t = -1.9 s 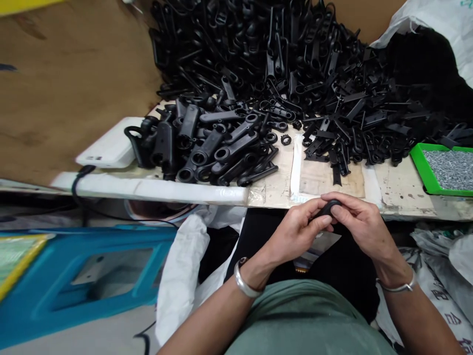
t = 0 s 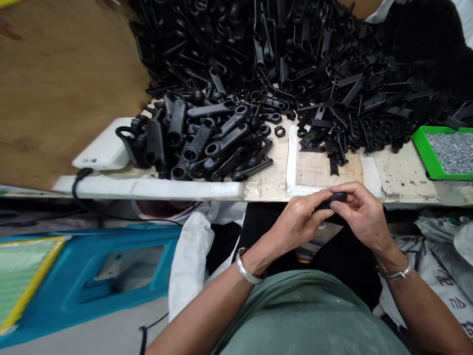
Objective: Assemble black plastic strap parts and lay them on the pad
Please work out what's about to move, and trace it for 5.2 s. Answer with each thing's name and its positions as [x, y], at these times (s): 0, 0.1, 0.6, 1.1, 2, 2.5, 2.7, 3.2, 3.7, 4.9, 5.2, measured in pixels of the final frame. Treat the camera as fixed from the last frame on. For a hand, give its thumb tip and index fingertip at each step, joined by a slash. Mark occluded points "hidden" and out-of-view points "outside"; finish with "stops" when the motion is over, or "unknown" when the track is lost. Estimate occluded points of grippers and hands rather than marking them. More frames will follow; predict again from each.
black plastic arm with ring end: [333, 200] [335, 203] [338, 202] [322, 197] [336, 201] [334, 196] [329, 208] [318, 195] [339, 212] [348, 185] [343, 180]
left hand: [332, 212]/[342, 196] [330, 216]/[344, 198] [335, 214]/[348, 200] [331, 206]/[336, 189] [336, 212]/[346, 201] [337, 204]/[343, 201] [335, 188]/[345, 209] [321, 186]/[327, 187] [335, 218]/[336, 217] [337, 190]/[350, 187] [332, 184]/[343, 185]
right hand: [330, 201]/[332, 193] [330, 206]/[331, 198] [333, 206]/[335, 198] [327, 206]/[325, 176] [334, 200]/[326, 187] [334, 189]/[330, 190] [336, 178]/[330, 194] [342, 198]/[342, 198] [344, 213]/[338, 208] [339, 187]/[342, 185] [333, 181]/[338, 180]

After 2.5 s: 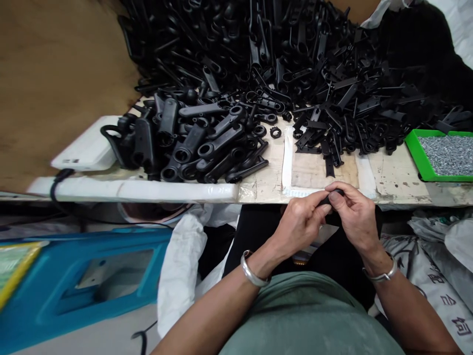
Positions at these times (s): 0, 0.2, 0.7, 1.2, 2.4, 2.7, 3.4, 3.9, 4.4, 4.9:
black plastic arm with ring end: [330, 198] [324, 210] [314, 197] [335, 214] [343, 187] [339, 182] [261, 139] hidden hidden hidden
black plastic arm with ring end: hidden hidden hidden hidden hidden hidden [349, 137] [348, 147] [303, 193] [299, 183]
flat black plastic cover strip: [330, 166] [330, 166] [330, 166] [330, 166] [330, 166] [330, 166] [330, 166] [330, 166] [329, 163] [347, 174]
left hand: [332, 206]/[339, 202] [331, 190]/[341, 211] [316, 188]/[322, 189] [330, 219]/[332, 219] [332, 192]/[346, 188] [327, 186]/[338, 187] [251, 164]/[253, 125] [205, 108]/[204, 104] [314, 188]/[321, 197] [300, 174]/[309, 172]
right hand: [329, 191]/[325, 191] [332, 180]/[325, 195] [338, 200]/[337, 200] [339, 215]/[333, 210] [334, 189]/[338, 187] [329, 183]/[333, 182] [358, 172]/[354, 163] [368, 157]/[360, 154] [329, 168]/[333, 166] [345, 184]/[346, 176]

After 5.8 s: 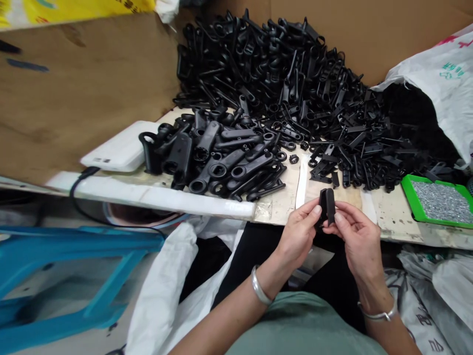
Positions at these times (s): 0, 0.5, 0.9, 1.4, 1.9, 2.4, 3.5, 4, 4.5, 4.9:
black plastic arm with ring end: [323, 208] [322, 207] [329, 213] [325, 218] [229, 127] hidden hidden hidden hidden hidden
flat black plastic cover strip: [330, 206] [325, 203] [332, 209] [329, 214] [229, 127] hidden hidden hidden hidden hidden
flat black plastic cover strip: hidden hidden hidden hidden [333, 179] [345, 202] [345, 210] [345, 210] [342, 214] [339, 215]
left hand: [327, 206]/[332, 197] [328, 212]/[329, 196] [330, 225]/[335, 205] [323, 228]/[334, 213] [219, 139]/[228, 123] [321, 141]/[330, 145] [345, 203]/[351, 196] [349, 224]/[354, 202] [345, 226]/[351, 216] [341, 224]/[347, 216]
right hand: [335, 212]/[333, 204] [330, 215]/[328, 205] [334, 206]/[329, 193] [326, 212]/[322, 204] [331, 183]/[334, 177] [352, 208]/[344, 200] [355, 205]/[351, 199] [353, 202]/[351, 196] [345, 211]/[337, 202] [342, 214]/[336, 210]

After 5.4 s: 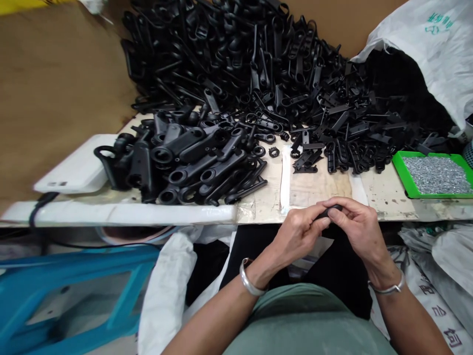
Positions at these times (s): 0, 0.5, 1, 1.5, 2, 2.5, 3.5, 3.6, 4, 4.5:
flat black plastic cover strip: [327, 211] [319, 208] [194, 133] hidden hidden hidden hidden hidden hidden hidden
black plastic arm with ring end: [325, 212] [318, 209] [194, 133] hidden hidden hidden hidden hidden hidden hidden
flat black plastic cover strip: hidden hidden [309, 168] [330, 189] [339, 203] [337, 203] [341, 188] [341, 189] [336, 189] [337, 195]
left hand: [329, 218]/[336, 210] [314, 220]/[328, 204] [189, 148]/[192, 131] [285, 149]/[290, 153] [298, 150]/[303, 149] [332, 155]/[330, 159] [339, 186]/[343, 183] [339, 187]/[345, 183] [343, 199]/[345, 187] [335, 202]/[342, 201]
right hand: [325, 210]/[321, 206] [323, 201]/[318, 197] [316, 169]/[313, 169] [342, 188]/[339, 186] [346, 189]/[342, 194] [345, 194]/[340, 193] [348, 177]/[351, 165] [348, 176]/[348, 163] [347, 181]/[342, 173] [344, 187]/[339, 180]

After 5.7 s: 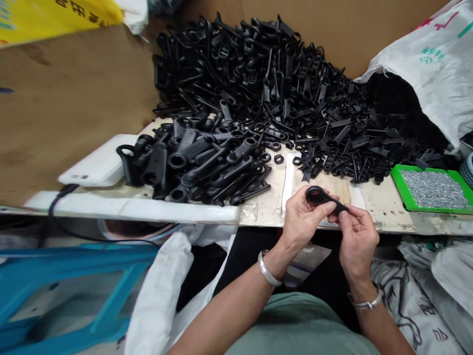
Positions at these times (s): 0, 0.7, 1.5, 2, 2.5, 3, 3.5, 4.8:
flat black plastic cover strip: [330, 202] [340, 201] [337, 209] [240, 151] hidden hidden hidden hidden
black plastic arm with ring end: [324, 199] [336, 203] [333, 209] [240, 151] hidden hidden hidden hidden
black plastic arm with ring end: hidden hidden hidden [331, 164] [337, 169] [297, 196] [292, 201] [289, 198]
flat black plastic cover strip: hidden hidden hidden hidden hidden hidden [325, 168] [320, 192]
left hand: [339, 202]/[326, 194] [337, 213]/[342, 206] [334, 211]/[338, 211] [229, 166]/[235, 152] [264, 172]/[263, 158] [307, 202]/[296, 198] [291, 187]/[302, 195] [290, 187]/[298, 190]
right hand: [340, 210]/[343, 207] [344, 202]/[348, 188] [349, 200]/[341, 203] [331, 171]/[334, 162] [341, 175]/[341, 170] [322, 170]/[313, 170] [326, 169]/[321, 168] [322, 203]/[321, 193]

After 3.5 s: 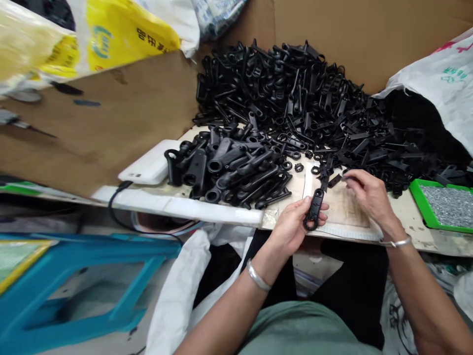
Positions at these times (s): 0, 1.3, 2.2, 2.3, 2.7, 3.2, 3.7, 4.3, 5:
black plastic arm with ring end: [314, 209] [312, 206] [323, 210] [324, 211] [323, 222] [237, 138] hidden hidden hidden
flat black plastic cover strip: [345, 178] [341, 202] [326, 204] [328, 206] [325, 219] [239, 136] hidden hidden hidden
flat black plastic cover strip: [335, 180] [335, 180] [335, 180] [335, 180] [335, 180] [333, 183] [355, 201] [394, 221] [357, 215]
black plastic arm with ring end: hidden hidden hidden hidden hidden hidden hidden [382, 186] [347, 196]
left hand: [314, 195]/[323, 204] [314, 195]/[321, 199] [327, 221]/[329, 199] [328, 220]/[333, 202] [330, 226]/[337, 221] [229, 149]/[229, 141] [321, 158]/[321, 159] [382, 186]/[384, 192] [342, 190]/[340, 190]
right hand: [346, 180]/[341, 179] [343, 213]/[342, 203] [327, 212]/[327, 209] [333, 206]/[335, 199] [329, 214]/[322, 212] [332, 188]/[328, 183] [357, 195]/[350, 201] [393, 219]/[388, 212] [358, 213]/[351, 211]

